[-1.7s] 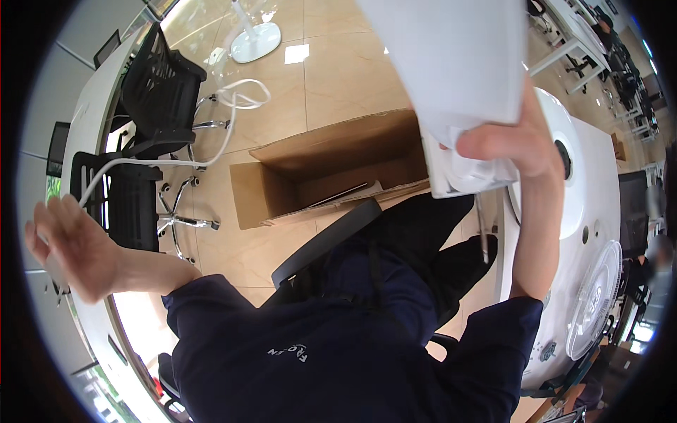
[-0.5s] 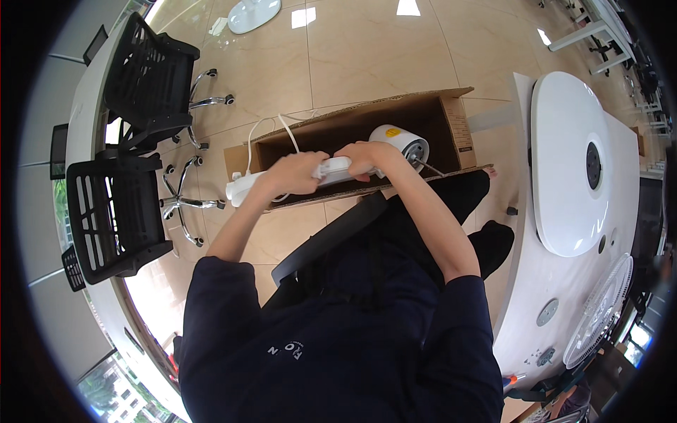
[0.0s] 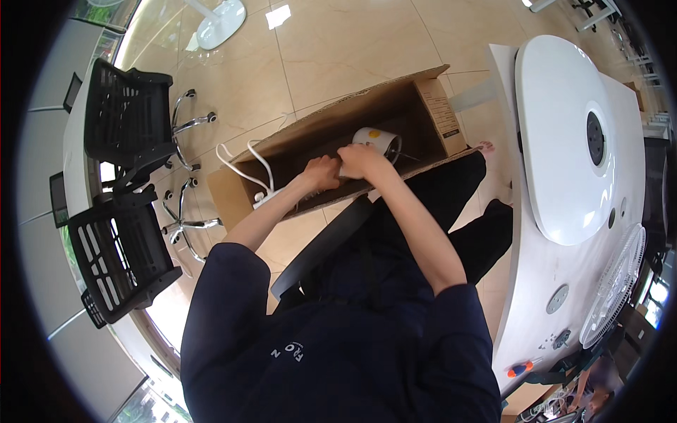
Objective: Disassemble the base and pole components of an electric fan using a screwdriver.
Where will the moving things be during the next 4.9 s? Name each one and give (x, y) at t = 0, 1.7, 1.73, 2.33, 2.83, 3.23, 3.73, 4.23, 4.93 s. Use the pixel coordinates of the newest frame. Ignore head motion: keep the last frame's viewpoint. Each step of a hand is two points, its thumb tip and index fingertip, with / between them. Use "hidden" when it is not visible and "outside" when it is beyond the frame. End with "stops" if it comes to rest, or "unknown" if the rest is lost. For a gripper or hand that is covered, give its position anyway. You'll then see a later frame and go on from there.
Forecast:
white fan motor and control column: (332, 170) (362, 161) (364, 160) (362, 153) (358, 147) stops
white power cord: (243, 169) (243, 169) (243, 169) (243, 169) (243, 169) (261, 143) (255, 141) (295, 173) hidden
left hand: (339, 185)/(332, 173) (357, 180)/(345, 170) (359, 178)/(346, 172) (357, 167)/(343, 150) (280, 123)/(294, 116) (248, 125)/(249, 122) (194, 151)/(193, 172) (279, 161)/(264, 162) (403, 130)/(403, 109)
right hand: (350, 172)/(344, 164) (335, 223)/(341, 222) (336, 223)/(342, 222) (338, 227)/(343, 225) (342, 218)/(346, 218) (341, 206)/(342, 207) (339, 205)/(343, 207) (341, 206)/(343, 207) (380, 224)/(378, 215)

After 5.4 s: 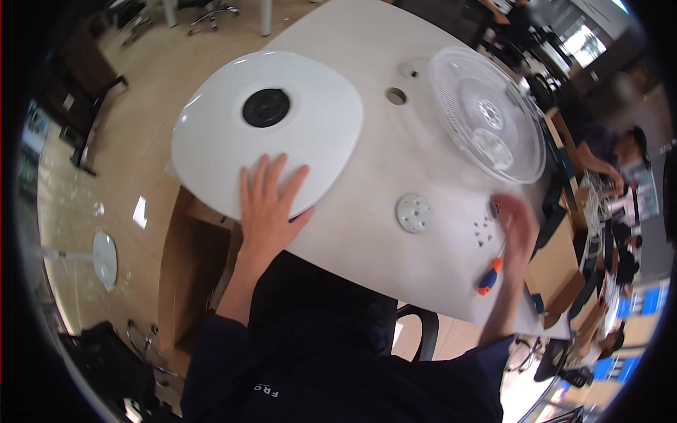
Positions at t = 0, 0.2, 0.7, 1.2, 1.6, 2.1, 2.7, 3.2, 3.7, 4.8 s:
white rear fan grille: (490, 113) (490, 113) (490, 113) (490, 113) (490, 113) (490, 113) (491, 115) (483, 103) (180, 204) (119, 340)
white slotted motor cover: (491, 147) (491, 147) (498, 146) (490, 241) (445, 266) (454, 265) stops
white plastic lock nut: hidden hidden hidden (493, 152) (485, 188) (473, 227) (463, 226) stops
left hand: (310, 216)/(309, 171) (308, 207)/(309, 169) (321, 198)/(319, 158) (481, 162)/(494, 144) (486, 155)/(490, 145) (465, 230)/(474, 215) (448, 237)/(458, 217) (313, 249)/(318, 225) (160, 295)/(121, 310) unknown
right hand: (492, 218)/(495, 198) (516, 157)/(524, 143) (494, 148)/(509, 140) (484, 252)/(497, 229) (425, 277)/(460, 249) (519, 218)/(533, 205) (529, 174)/(526, 176) (537, 162)/(532, 161) (397, 97)/(373, 60) (126, 228)/(127, 203)

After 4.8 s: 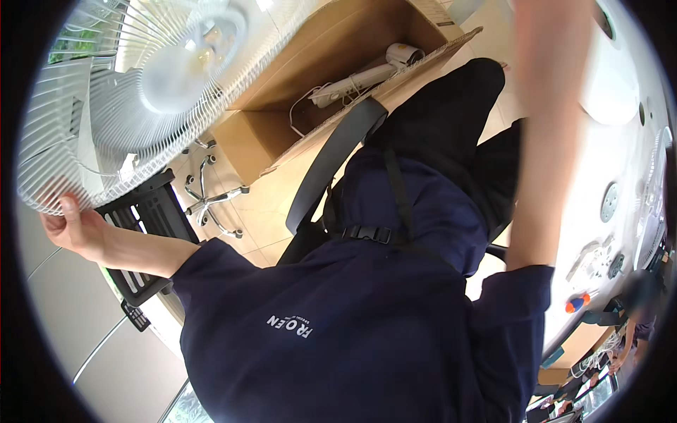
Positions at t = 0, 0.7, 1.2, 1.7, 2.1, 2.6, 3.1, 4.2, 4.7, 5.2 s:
white rear fan grille: (169, 79) (334, 78) (352, 90) (341, 93) (374, 91) stops
transparent fan blade: hidden (650, 188) (650, 188) (650, 188) (650, 188) (650, 188) (662, 202) hidden hidden (640, 315)
left hand: (64, 198)/(51, 185) (316, 95)/(294, 86) (354, 85)/(346, 82) (347, 94)/(334, 98) (384, 49)/(382, 40) unknown

